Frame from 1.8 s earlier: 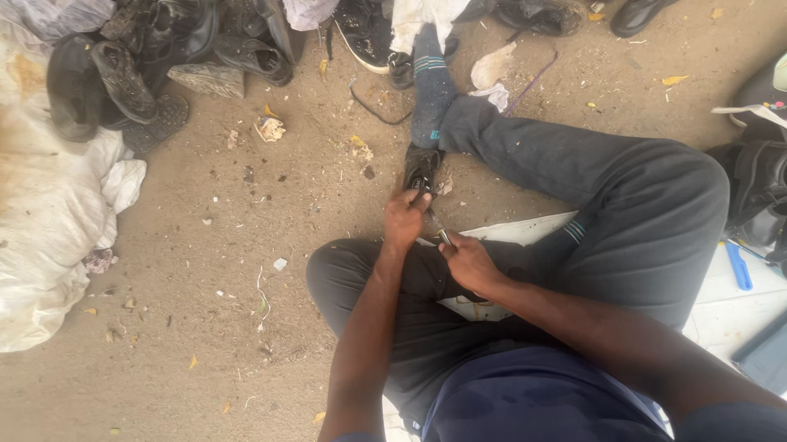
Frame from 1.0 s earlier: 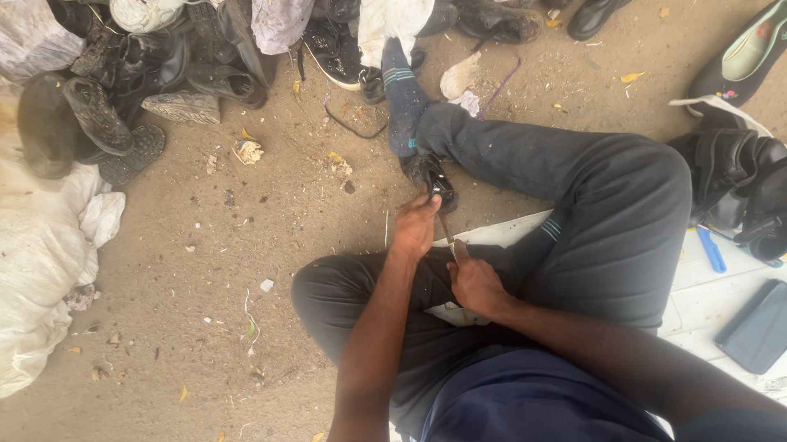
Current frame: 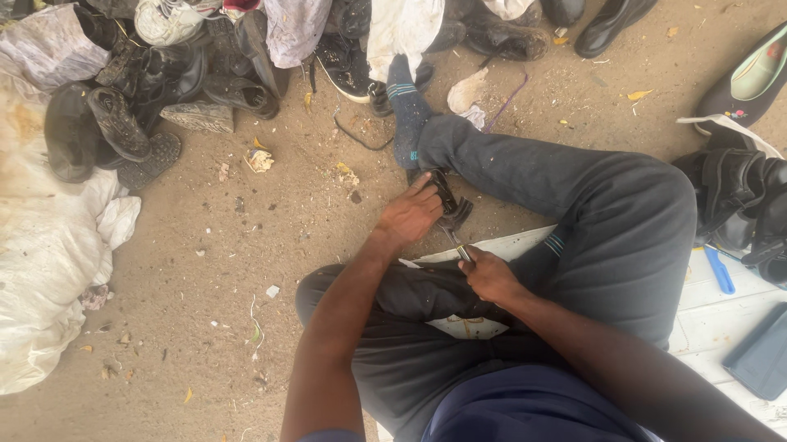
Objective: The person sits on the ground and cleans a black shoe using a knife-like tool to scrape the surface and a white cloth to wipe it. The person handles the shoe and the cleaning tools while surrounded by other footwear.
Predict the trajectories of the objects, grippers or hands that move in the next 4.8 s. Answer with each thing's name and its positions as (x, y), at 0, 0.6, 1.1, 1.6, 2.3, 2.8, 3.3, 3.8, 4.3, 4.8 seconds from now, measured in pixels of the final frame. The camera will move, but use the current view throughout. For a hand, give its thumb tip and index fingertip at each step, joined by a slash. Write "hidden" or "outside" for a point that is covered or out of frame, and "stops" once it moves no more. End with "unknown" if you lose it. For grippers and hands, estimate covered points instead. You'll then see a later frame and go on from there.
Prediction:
knife: (459, 246) (457, 199) (433, 193) (431, 210) (433, 203) (433, 218) (429, 235) (450, 229) (455, 232) (448, 224)
black leather shoe: (445, 200) (398, 195) (401, 199) (399, 184) (401, 189) (401, 197) (401, 193) (413, 176) (418, 182) (430, 189)
left hand: (429, 216)/(434, 212) (440, 186)/(433, 185) (413, 181)/(407, 182) (402, 173)/(400, 173) (388, 173)/(391, 174) (380, 177)/(380, 178) (376, 171)/(380, 172) (435, 184)/(389, 170) (430, 179)/(393, 178) (412, 189)/(406, 182)
right hand: (461, 264)/(466, 261) (463, 210)/(462, 203) (441, 206)/(438, 200) (435, 227)/(433, 215) (444, 217)/(442, 206) (439, 226)/(442, 218) (434, 253)/(438, 253) (457, 240)/(459, 233) (462, 255)/(467, 238) (446, 237)/(455, 231)

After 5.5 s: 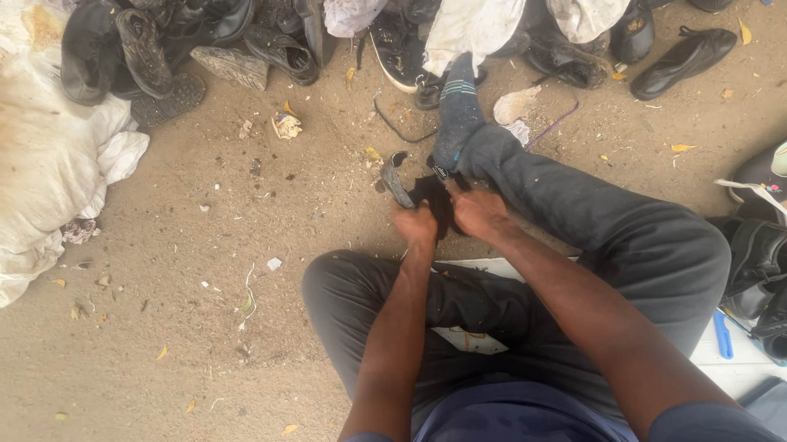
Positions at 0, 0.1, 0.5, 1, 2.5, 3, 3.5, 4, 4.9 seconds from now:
knife: (448, 183) (449, 182) (451, 188) (458, 204) (463, 185) (439, 197) (435, 203) (507, 161) (483, 213)
black leather shoe: (428, 196) (429, 196) (434, 197) (439, 194) (419, 269) (414, 215) (420, 219) (469, 211) (161, 150)
left hand: (426, 198)/(410, 196) (426, 197)/(409, 196) (428, 199)/(410, 195) (428, 203)/(409, 201) (434, 280)/(412, 272) (415, 215)/(394, 205) (418, 222)/(395, 198) (444, 232)/(432, 207) (149, 165)/(178, 165)
right hand: (454, 202)/(449, 181) (457, 205)/(453, 185) (460, 204)/(455, 187) (474, 220)/(467, 203) (477, 217)/(482, 195) (463, 216)/(475, 212) (441, 238)/(443, 225) (492, 218)/(516, 185) (488, 243)/(503, 240)

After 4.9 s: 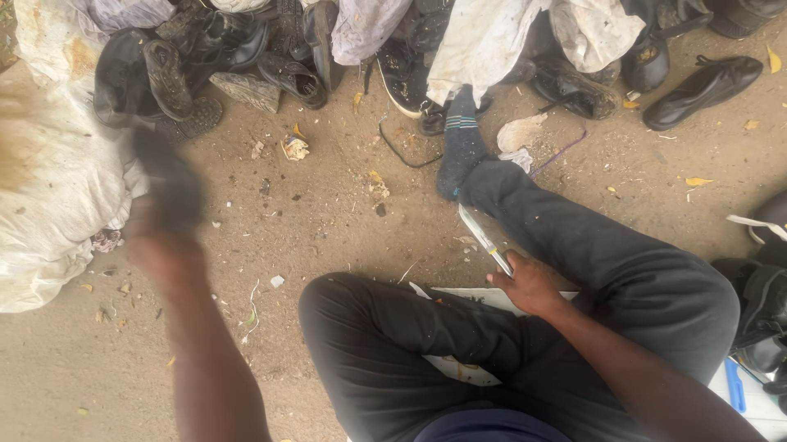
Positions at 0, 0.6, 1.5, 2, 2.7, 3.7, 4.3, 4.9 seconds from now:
knife: (484, 241) (477, 239) (484, 235) (457, 233) (439, 215) (427, 222) (418, 227) (442, 260)
small black strapped shoe: (433, 119) (439, 117) (398, 193) (404, 194) (405, 189) (407, 188) (409, 188) (422, 199)
left hand: (153, 193)/(182, 191) (428, 128)/(418, 122) (395, 208)/(393, 206) (412, 216)/(412, 213) (416, 217)/(416, 211) (414, 201)/(412, 198) (412, 200)/(412, 195) (437, 200)/(440, 198)
right hand: (488, 272)/(505, 269) (487, 270)/(501, 261) (487, 271)/(506, 269) (466, 251)/(479, 249) (453, 237)/(455, 222) (438, 237)/(437, 240) (418, 242)/(422, 245) (438, 277)/(442, 278)

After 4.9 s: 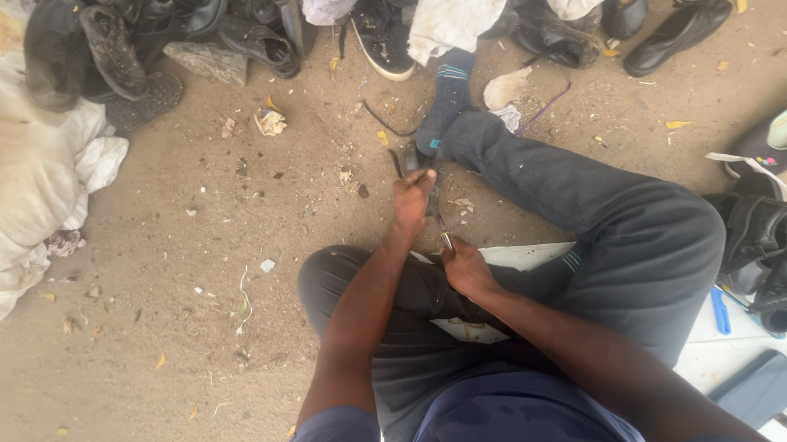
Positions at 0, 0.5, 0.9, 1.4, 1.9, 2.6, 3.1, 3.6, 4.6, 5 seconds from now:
knife: (444, 233) (452, 241) (449, 235) (455, 223) (471, 214) (467, 193) (455, 192) (450, 207) (449, 218) (466, 211)
small black strapped shoe: (418, 172) (429, 181) (436, 184) (438, 178) (430, 182) (412, 186) (409, 182) (416, 179) (419, 181) (432, 183)
left hand: (433, 173)/(435, 171) (430, 171)/(434, 169) (427, 170)/(432, 171) (450, 208)/(449, 199) (466, 186)/(463, 183) (434, 164)/(429, 166) (434, 179)/(432, 174) (429, 181)/(426, 177) (417, 198)/(415, 192) (439, 190)/(436, 189)
right hand: (442, 250)/(445, 251) (449, 249)/(451, 255) (442, 245)/(440, 250) (457, 239)/(454, 241) (472, 229)/(472, 237) (472, 207)/(474, 201) (467, 208)/(467, 209) (457, 225)/(461, 212) (462, 240)/(465, 235) (474, 233)/(477, 228)

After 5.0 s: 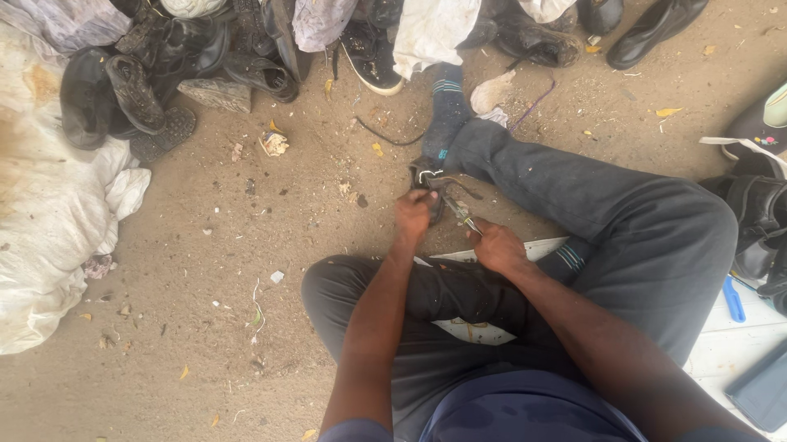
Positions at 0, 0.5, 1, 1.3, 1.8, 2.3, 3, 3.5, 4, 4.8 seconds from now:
knife: (461, 214) (463, 238) (458, 250) (457, 243) (441, 207) (439, 212) (446, 215) (434, 211) (458, 209) (463, 207)
small black strapped shoe: (428, 188) (438, 195) (441, 195) (436, 196) (427, 198) (430, 199) (425, 213) (424, 219) (427, 197) (432, 198)
left hand: (435, 195)/(433, 194) (444, 197)/(444, 196) (434, 189)/(436, 183) (437, 196)/(427, 186) (424, 199)/(423, 196) (423, 197)/(416, 203) (419, 219)/(410, 222) (417, 231)/(412, 230) (426, 195)/(408, 187) (455, 216)/(430, 197)
right hand: (470, 235)/(473, 229) (464, 252)/(469, 247) (456, 272)/(462, 265) (455, 261)/(461, 253) (454, 229)/(455, 205) (454, 228)/(453, 209) (474, 233)/(464, 219) (454, 226)/(443, 209) (475, 224)/(475, 212) (474, 220)/(473, 206)

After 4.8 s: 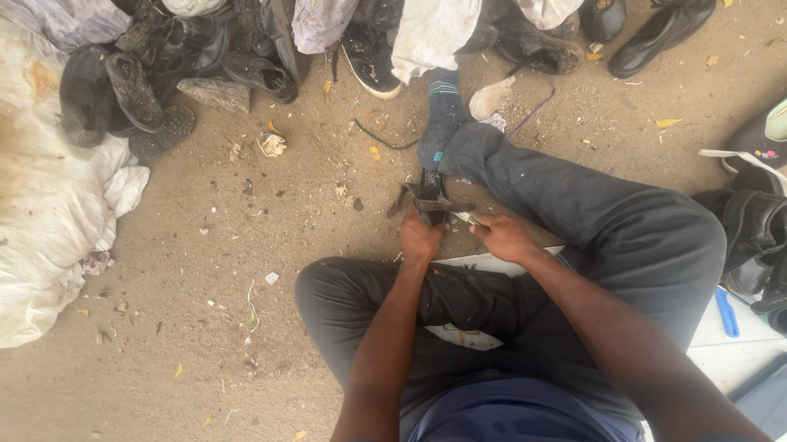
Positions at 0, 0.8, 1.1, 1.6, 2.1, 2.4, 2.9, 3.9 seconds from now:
knife: (460, 215) (431, 214) (448, 195) (464, 192) (479, 189) (471, 194) (449, 223) (455, 221)
small black strapped shoe: (429, 205) (432, 220) (448, 236) (431, 204) (411, 242) hidden hidden hidden
white cloth: (434, 36) (434, 36) (434, 36) (434, 36) (434, 36) (434, 36) outside (372, 162)
left hand: (452, 224)/(427, 204) (450, 251)/(440, 237) (444, 263)/(433, 245) (433, 215)/(435, 218) (382, 245)/(391, 250) (80, 161)/(98, 154) (416, 74)/(378, 46) (377, 208)/(376, 206)
right hand: (471, 228)/(470, 214) (430, 252)/(438, 225) (447, 234)/(450, 213) (568, 133)/(585, 113) (485, 219)/(491, 195) (476, 227)/(481, 209) (466, 243)/(467, 230) (465, 239)/(468, 227)

